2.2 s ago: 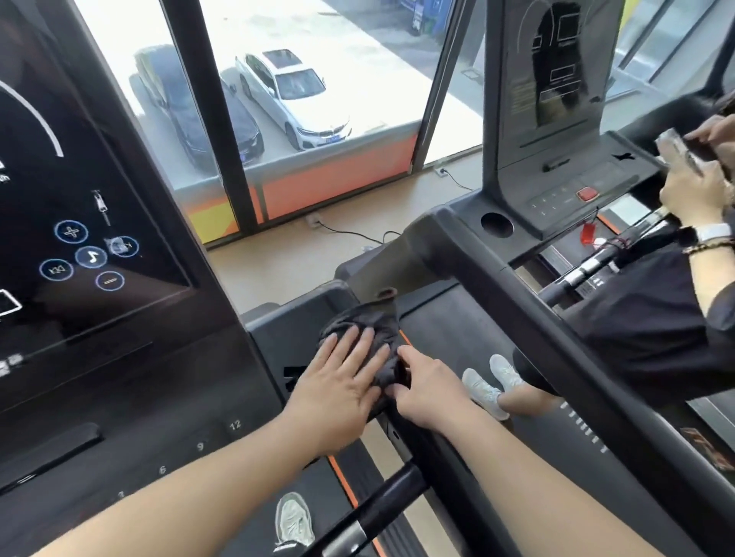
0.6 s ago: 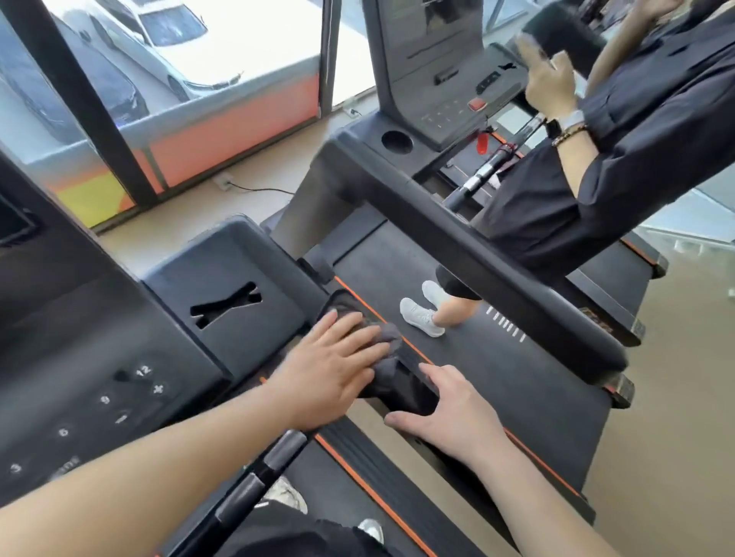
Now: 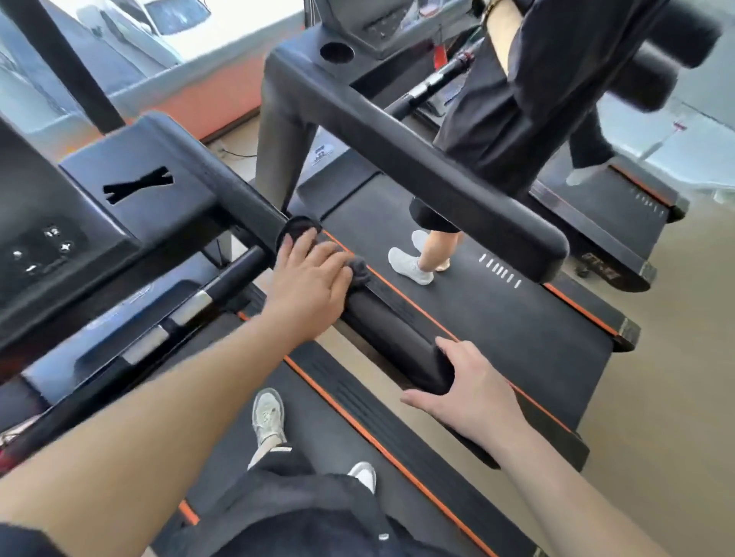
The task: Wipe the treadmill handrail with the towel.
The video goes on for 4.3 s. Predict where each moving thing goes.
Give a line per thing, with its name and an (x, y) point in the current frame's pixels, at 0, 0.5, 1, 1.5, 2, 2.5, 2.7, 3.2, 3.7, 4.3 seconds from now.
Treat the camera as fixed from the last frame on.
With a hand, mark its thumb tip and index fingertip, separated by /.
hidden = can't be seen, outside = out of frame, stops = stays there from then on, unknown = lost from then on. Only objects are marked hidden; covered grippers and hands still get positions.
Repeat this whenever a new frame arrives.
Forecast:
dark gray and maroon towel: (322, 253) (418, 336) (491, 409) (506, 421) (506, 450) (409, 351) (408, 363) (299, 271) (302, 271) (319, 276)
left hand: (345, 272)/(349, 262) (432, 371)/(437, 347) (490, 428)/(494, 398) (511, 423)/(498, 400) (513, 455)/(512, 453) (366, 347)/(366, 355) (344, 337)/(348, 339) (253, 268)/(255, 278) (249, 275)/(255, 282) (338, 262)/(282, 261)
right hand: (401, 395)/(434, 336) (454, 443)/(488, 386) (531, 465)/(536, 412) (596, 451)/(586, 423) (529, 417)/(517, 396) (397, 339)/(419, 359) (397, 344)/(415, 333) (284, 238)/(312, 252) (284, 249)/(318, 237) (464, 339)/(455, 326)

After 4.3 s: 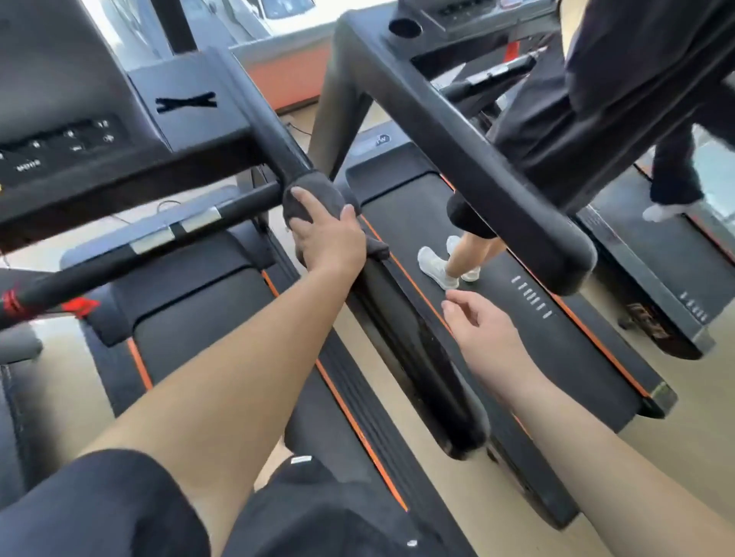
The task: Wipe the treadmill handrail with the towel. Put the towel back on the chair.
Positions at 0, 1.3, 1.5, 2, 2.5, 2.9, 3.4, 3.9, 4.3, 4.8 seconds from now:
dark gray and maroon towel: (325, 218) (319, 209) (316, 206) (397, 332) (440, 393) (445, 399) (458, 384) outside outside hidden
left hand: (346, 208)/(293, 196) (336, 187)/(289, 212) (332, 179)/(295, 210) (440, 332)/(361, 320) (468, 388)/(415, 354) (484, 439)/(489, 401) (495, 433)/(473, 428) outside outside unknown
right hand: (448, 306)/(444, 294) (379, 230)/(380, 251) (392, 232)/(393, 256) (519, 347)/(481, 361) (593, 469)/(544, 455) (548, 439)/(516, 459) (549, 417)/(526, 444) outside outside unknown

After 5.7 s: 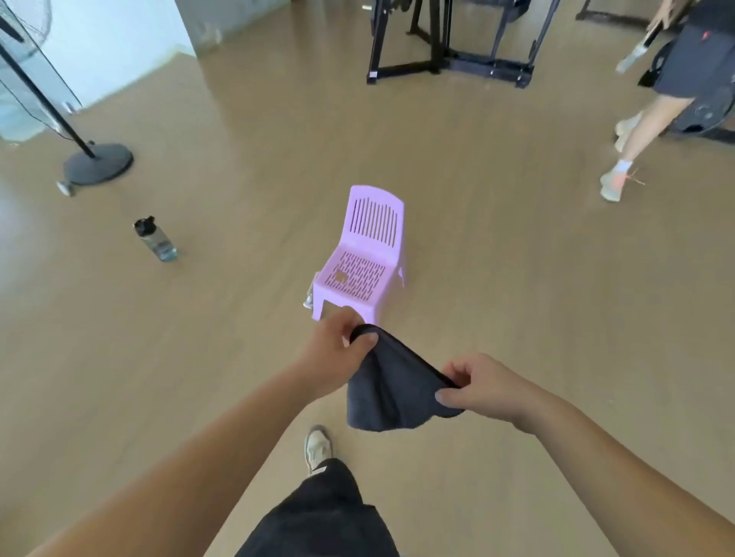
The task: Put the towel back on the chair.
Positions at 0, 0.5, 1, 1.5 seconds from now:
dark gray and maroon towel: (396, 385) (359, 225) (356, 262) (356, 267)
left hand: (374, 335)/(363, 339) (335, 215)/(330, 215) (344, 244)/(345, 243) (334, 262)/(341, 263)
right hand: (444, 397)/(444, 396) (383, 224)/(388, 228) (379, 255)/(379, 255) (367, 278)/(372, 281)

